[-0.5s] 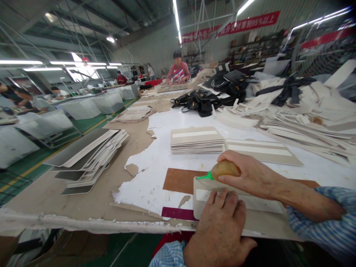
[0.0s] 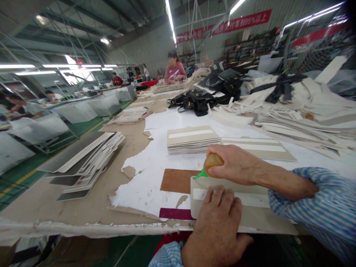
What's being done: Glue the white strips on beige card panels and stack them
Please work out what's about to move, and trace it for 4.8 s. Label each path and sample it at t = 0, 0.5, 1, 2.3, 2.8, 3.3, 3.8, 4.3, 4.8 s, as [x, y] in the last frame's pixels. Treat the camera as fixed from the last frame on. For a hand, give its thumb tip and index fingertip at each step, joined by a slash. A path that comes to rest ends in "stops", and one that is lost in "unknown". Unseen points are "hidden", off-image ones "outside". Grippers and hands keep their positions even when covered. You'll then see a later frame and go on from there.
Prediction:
glue bottle with green nozzle: [212, 164] [214, 164] [229, 162] [249, 161] [258, 161] [285, 162] [320, 165] [324, 172] outside
beige card panel: [240, 205] [240, 205] [239, 204] [236, 202] [235, 201] [233, 200] [232, 200] [231, 200] [224, 198]
left hand: [258, 237]/[241, 201] [258, 237]/[241, 201] [261, 241]/[241, 201] [256, 241]/[240, 201] [250, 238]/[239, 200] [246, 235]/[238, 200] [242, 233]/[239, 200] [242, 232]/[239, 200] [227, 216]/[231, 197]
right hand: [213, 168]/[212, 164] [215, 167]/[214, 164] [228, 167]/[227, 162] [247, 168]/[246, 163] [252, 168]/[252, 163] [275, 167]/[274, 163] [310, 168]/[303, 165] [306, 171]/[304, 169] [340, 163]/[324, 161]

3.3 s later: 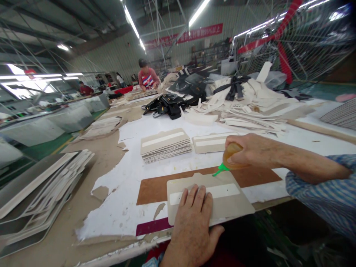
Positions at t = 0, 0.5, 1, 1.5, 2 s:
glue bottle with green nozzle: [233, 156] [254, 154] [258, 158] [274, 156] [288, 135]
left hand: [221, 228]/[212, 196] [218, 227]/[212, 196] [218, 226]/[212, 196] [207, 213]/[207, 194] [201, 200]/[206, 194]
right hand: [232, 160]/[231, 156] [254, 155]/[251, 153] [253, 158]/[253, 156] [274, 147]/[265, 147] [288, 134]/[287, 128]

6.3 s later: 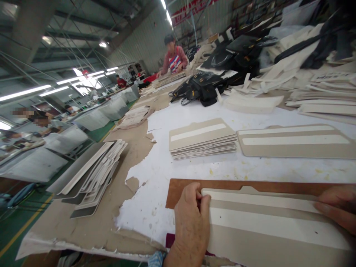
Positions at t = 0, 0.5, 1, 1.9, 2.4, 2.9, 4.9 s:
beige card panel: [273, 231] [269, 229] [270, 227] [274, 221] [275, 224] hidden [315, 197]
thin white strip: [261, 200] [260, 200] [255, 196] [251, 194] [250, 193] [256, 194] [314, 167]
left hand: [202, 197]/[202, 190] [202, 198]/[204, 192] [204, 193]/[208, 196] [205, 192]/[206, 193] [206, 192]/[206, 194] unknown

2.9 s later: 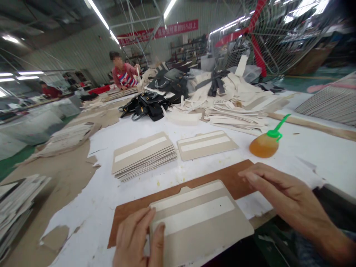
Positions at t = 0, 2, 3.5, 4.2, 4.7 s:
beige card panel: hidden [208, 185] [209, 148] stops
beige card panel: [142, 151] [142, 151] [142, 153] [132, 153] [201, 217]
thin white strip: [187, 196] [200, 166] [205, 143] stops
right hand: [249, 175]/[242, 181] [242, 164]/[233, 155] [164, 145]/[171, 148] [170, 144]/[173, 143] [244, 211]/[239, 210]

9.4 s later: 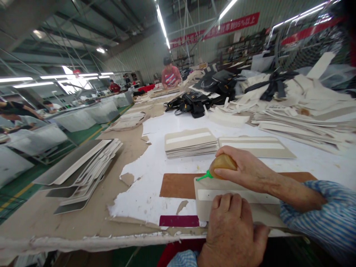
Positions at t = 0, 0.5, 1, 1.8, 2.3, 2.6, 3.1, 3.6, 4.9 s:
glue bottle with green nozzle: [222, 166] [222, 167] [222, 168] [220, 165] [228, 162] [233, 162] [242, 161] [244, 161] [267, 160]
beige card panel: [245, 202] [238, 198] [231, 196] [241, 200] [245, 201] [247, 202] [245, 200] stops

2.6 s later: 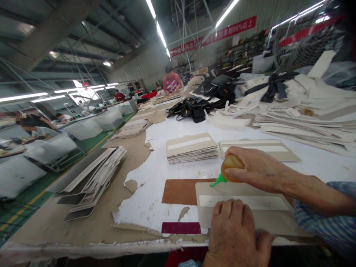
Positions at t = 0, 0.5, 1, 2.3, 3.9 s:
glue bottle with green nozzle: [232, 168] [241, 166] [243, 166] [266, 164] [312, 169]
beige card panel: [249, 208] [247, 207] [247, 207] [245, 205] [240, 205]
left hand: [271, 236]/[252, 217] [268, 235]/[251, 213] [269, 234]/[252, 212] [265, 232]/[251, 208] [261, 230]/[247, 206]
right hand: [228, 171]/[229, 165] [237, 169]/[238, 164] [237, 168]/[239, 163] [263, 166]/[264, 163] [307, 165]/[302, 166]

